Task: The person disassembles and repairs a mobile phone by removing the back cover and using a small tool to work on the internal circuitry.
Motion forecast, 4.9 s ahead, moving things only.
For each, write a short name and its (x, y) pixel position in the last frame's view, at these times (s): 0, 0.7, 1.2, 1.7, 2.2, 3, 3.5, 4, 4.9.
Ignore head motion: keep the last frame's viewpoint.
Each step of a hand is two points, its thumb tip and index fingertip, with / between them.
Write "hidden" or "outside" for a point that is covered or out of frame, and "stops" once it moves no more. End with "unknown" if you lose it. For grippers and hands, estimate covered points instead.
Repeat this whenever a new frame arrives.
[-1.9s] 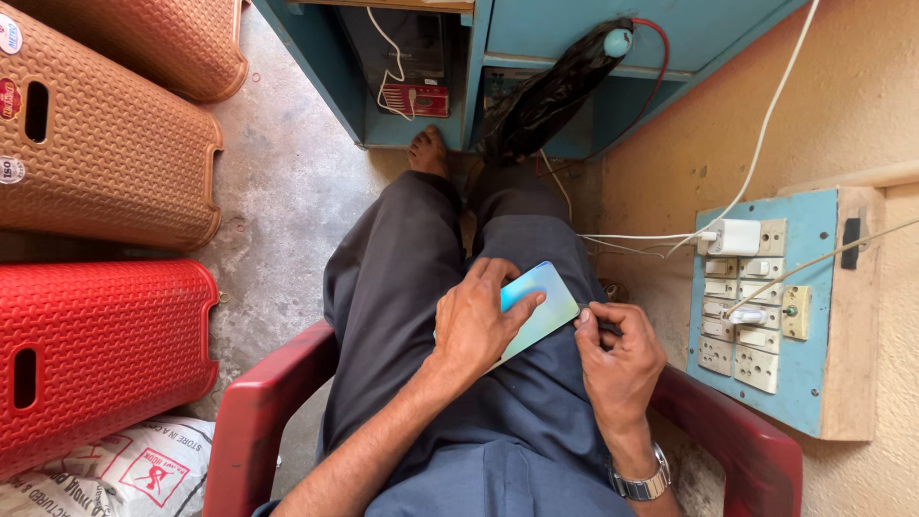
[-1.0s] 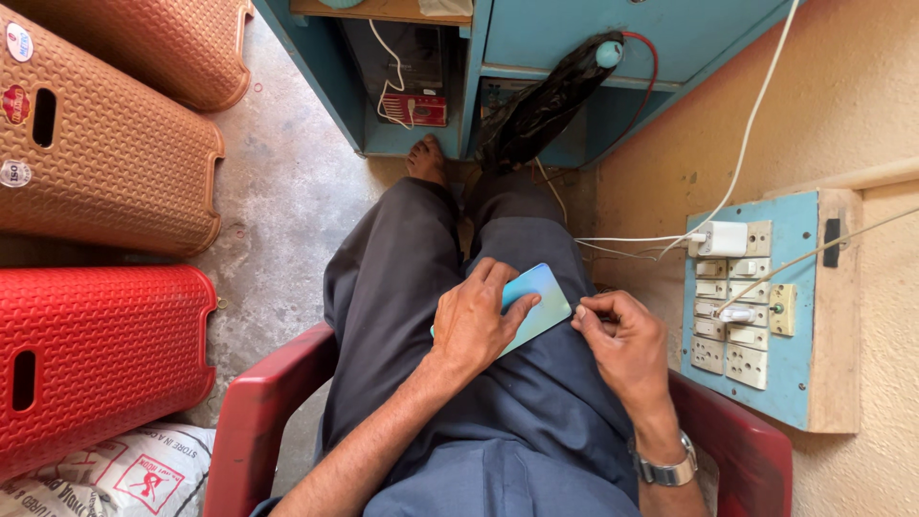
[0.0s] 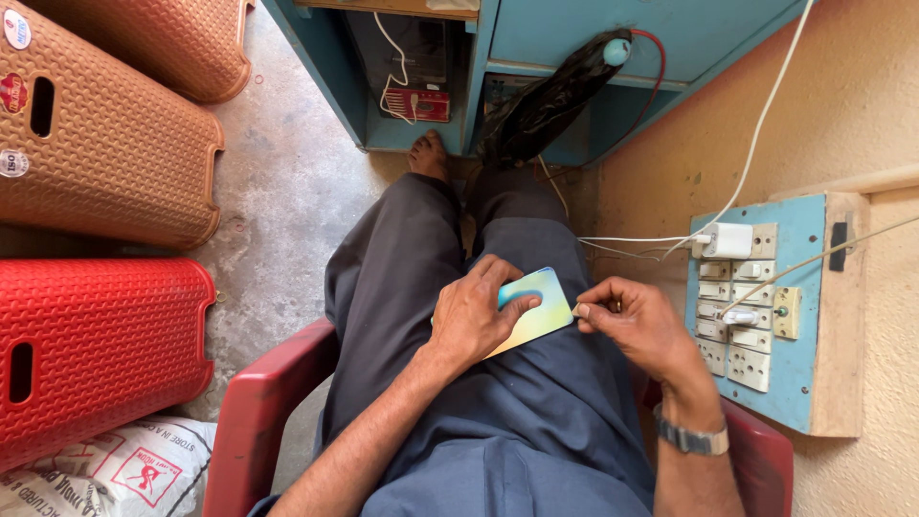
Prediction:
smartphone body: (520, 314) (506, 308) (500, 312) (493, 309) (494, 309) (493, 300) (493, 300) (496, 303) (501, 297)
iridescent blue-green phone back cover: (527, 312) (509, 305) (500, 311) (493, 307) (494, 308) (493, 298) (493, 299) (496, 301) (502, 295)
black printed plastic screen-protector card: hidden hidden hidden outside outside outside outside outside (762, 263)
left hand: (540, 300)/(518, 283) (557, 339)/(562, 280) (562, 328)/(571, 305) (560, 329)/(568, 309) (562, 329)/(568, 310) (558, 317)/(562, 297) (566, 317)/(568, 297) (564, 321)/(568, 302) (562, 300)/(565, 276)
right hand: (585, 310)/(580, 305) (586, 312)/(580, 305) (582, 309)/(571, 307) (584, 304)/(572, 302) (583, 307)/(571, 303) outside outside outside (798, 280)/(802, 272)

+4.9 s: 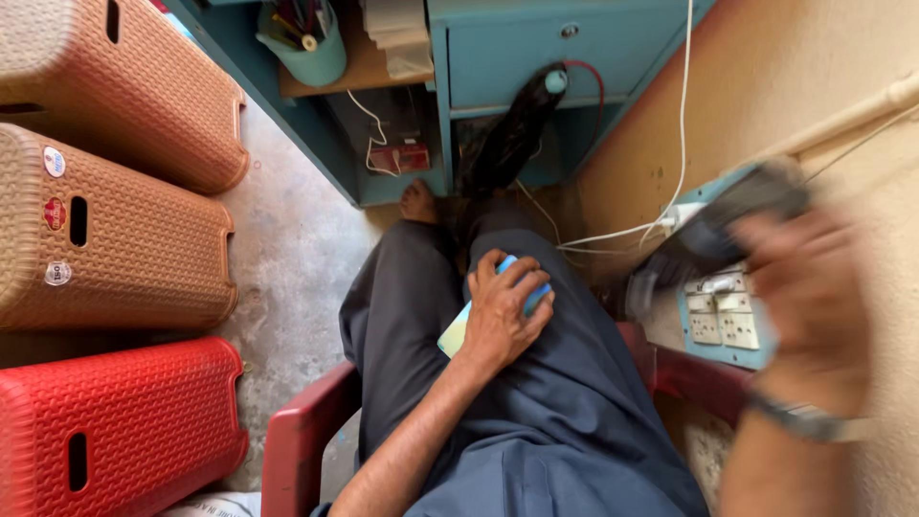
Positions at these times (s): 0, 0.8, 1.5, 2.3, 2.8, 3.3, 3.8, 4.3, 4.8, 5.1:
black printed plastic screen-protector card: (718, 234) (624, 260) (607, 240) (601, 252) (580, 231) (568, 221) (563, 214) (555, 218) (546, 215) (527, 207)
left hand: (550, 300)/(548, 278) (551, 301)/(535, 249) (551, 301)/(533, 245) (539, 327)/(494, 268) (529, 328)/(495, 268) (528, 328)/(493, 268) (530, 327)/(494, 268) (525, 329)/(494, 268) stops
right hand: (747, 241)/(750, 233) (611, 265)/(615, 253) (594, 248)/(605, 239) (559, 295)/(564, 302) (541, 275)/(553, 287) (535, 268)/(544, 280) (533, 267)/(542, 277) (525, 267)/(530, 268) (521, 261)/(526, 265) (515, 257)/(521, 259)

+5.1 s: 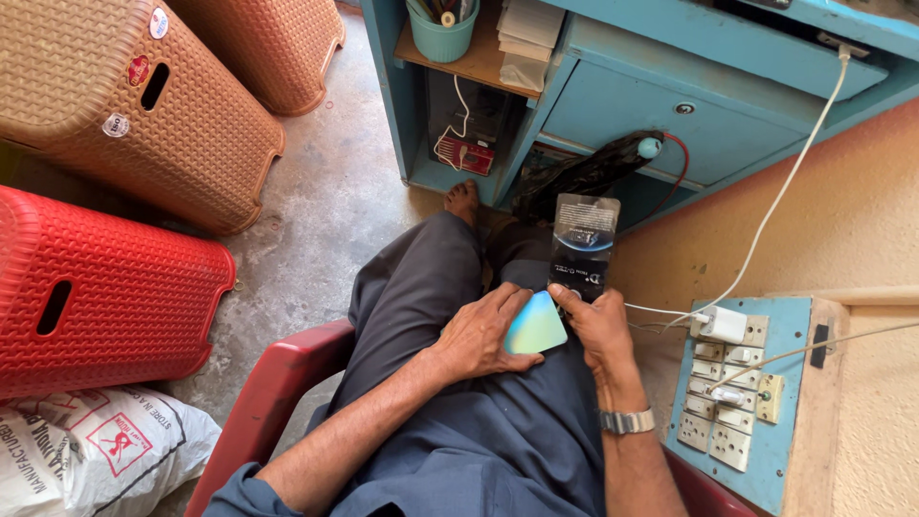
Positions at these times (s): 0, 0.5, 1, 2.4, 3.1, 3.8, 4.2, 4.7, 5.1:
smartphone body: (517, 327) (524, 353) (520, 343) (521, 347) (525, 355) (542, 344) (539, 348) (538, 355) (537, 357)
iridescent blue-green phone back cover: (524, 326) (534, 353) (520, 342) (524, 346) (530, 356) (542, 344) (539, 348) (538, 355) (537, 357)
black printed plastic screen-protector card: (582, 248) (533, 236) (681, 328) (638, 332) (619, 299) (650, 349) (630, 327) (625, 331) (617, 312)
left hand: (536, 360)/(532, 292) (546, 387)/(549, 315) (579, 380)/(567, 302) (568, 381)/(566, 305) (546, 389)/(539, 298) (541, 284)/(531, 280) (540, 286)/(535, 289) (543, 290)/(541, 287) (544, 296)/(543, 292)
right hand: (553, 290)/(557, 295) (520, 283)/(534, 290) (619, 340)/(630, 338) (583, 356)/(585, 370) (577, 338)/(581, 353) (590, 372)/(596, 380) (575, 353)/(580, 353) (569, 356)/(567, 360) (565, 337)/(563, 343)

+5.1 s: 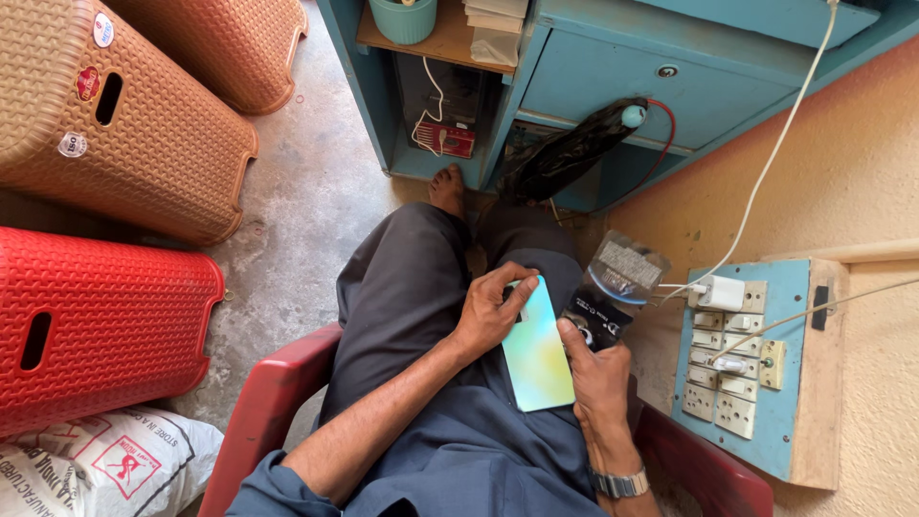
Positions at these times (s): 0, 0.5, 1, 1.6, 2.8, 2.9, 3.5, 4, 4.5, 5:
smartphone body: (534, 345) (539, 354) (545, 352) (509, 319) (510, 323) (511, 322) (508, 323) (507, 321) (507, 324) (515, 327)
iridescent blue-green phone back cover: (534, 345) (539, 354) (545, 352) (515, 317) (519, 321) (519, 321) (516, 321) (515, 321) (513, 324) (520, 320)
black printed plastic screen-protector card: (612, 292) (602, 246) (646, 283) (621, 286) (598, 270) (600, 267) (583, 267) (569, 253) (555, 245) (597, 245)
left hand: (536, 283)/(534, 278) (542, 292)/(542, 287) (572, 353)/(518, 269) (537, 338)/(535, 258) (531, 350)/(536, 262) (532, 350)/(538, 263) (527, 348)/(537, 265) (527, 351)/(528, 258) (526, 352)/(524, 257) (528, 339)/(535, 279)
right hand: (561, 322)/(559, 327) (557, 286)/(554, 304) (587, 302)/(586, 306) (572, 310)/(574, 315) (561, 302)/(563, 302) (561, 301)/(565, 308) (555, 297)/(556, 301) (548, 285)/(551, 282) (539, 276)/(541, 276) (558, 278)/(559, 285)

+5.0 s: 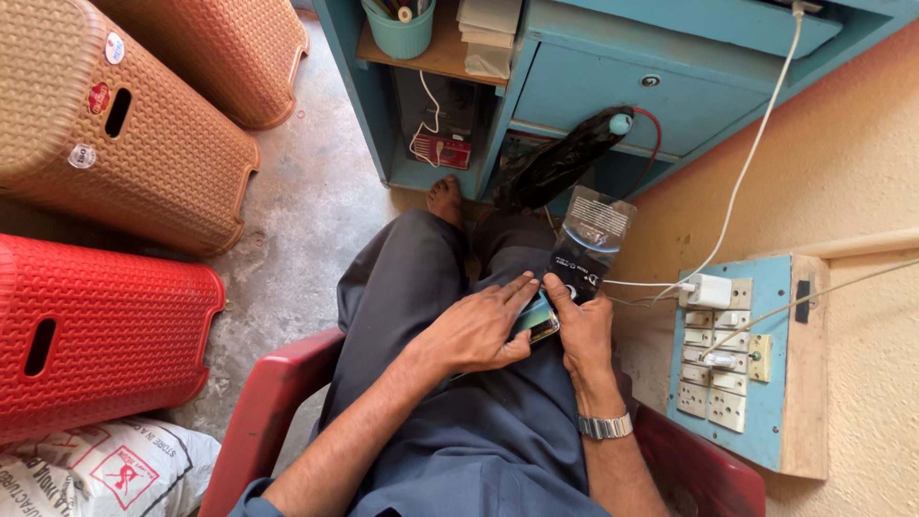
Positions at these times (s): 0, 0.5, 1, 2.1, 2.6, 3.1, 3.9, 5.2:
smartphone body: (510, 325) (513, 321) (486, 304) (493, 303) (513, 319) (541, 332) (548, 330) (565, 325)
iridescent blue-green phone back cover: (514, 317) (513, 314) (478, 287) (474, 287) (464, 307) (473, 314) (475, 315) (488, 37)
black printed plastic screen-protector card: (587, 246) (654, 257) outside hidden hidden hidden hidden outside
left hand: (522, 336)/(528, 278) (518, 335)/(525, 273) (487, 285)/(481, 234) (487, 271)/(478, 232) (490, 279)/(494, 270) (499, 280)/(505, 271) (503, 282)/(506, 267) outside
right hand: (551, 278)/(552, 285) (595, 290)/(595, 294) outside (489, 322)/(487, 286) (521, 332)/(513, 302) (559, 335)/(543, 305) (564, 327)/(552, 297) (583, 318)/(572, 295)

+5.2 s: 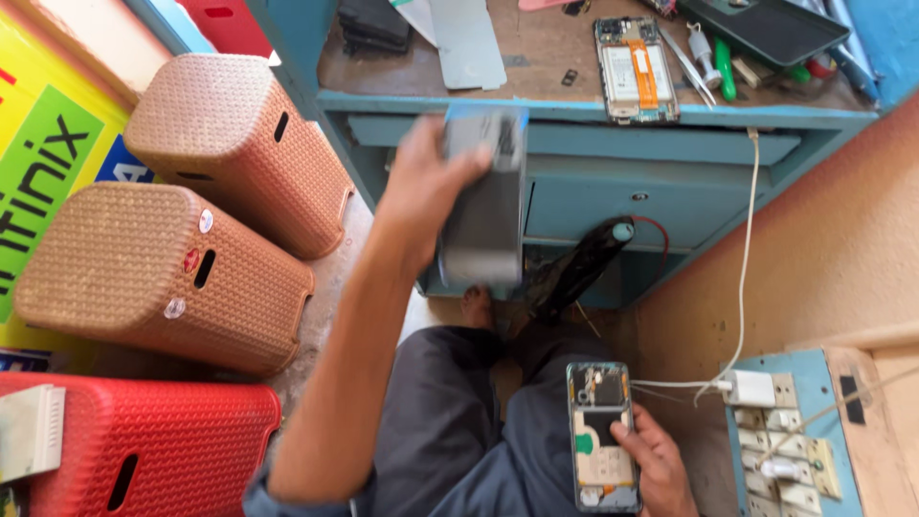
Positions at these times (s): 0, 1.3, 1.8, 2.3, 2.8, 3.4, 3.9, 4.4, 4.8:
smartphone body: (602, 437) (595, 428) (596, 417) (599, 415) (595, 433) (597, 420) (602, 381) (594, 380) (591, 378)
iridescent blue-green phone back cover: (482, 195) (494, 55) (482, 50) (481, 91) (481, 91) hidden hidden hidden hidden
left hand: (484, 159)/(469, 131) (488, 11)/outside (469, 23)/outside (555, 343)/(555, 330) (555, 358)/(557, 352) (490, 344)/(482, 354) (578, 443)/(580, 453) (574, 441)/(579, 446) (572, 440)/(577, 443)
right hand: (619, 427)/(604, 403) (612, 427)/(603, 405) (612, 412)/(604, 391) (616, 404)/(600, 380) (608, 423)/(597, 396) (613, 413)/(597, 389) (625, 374)/(609, 353) stops

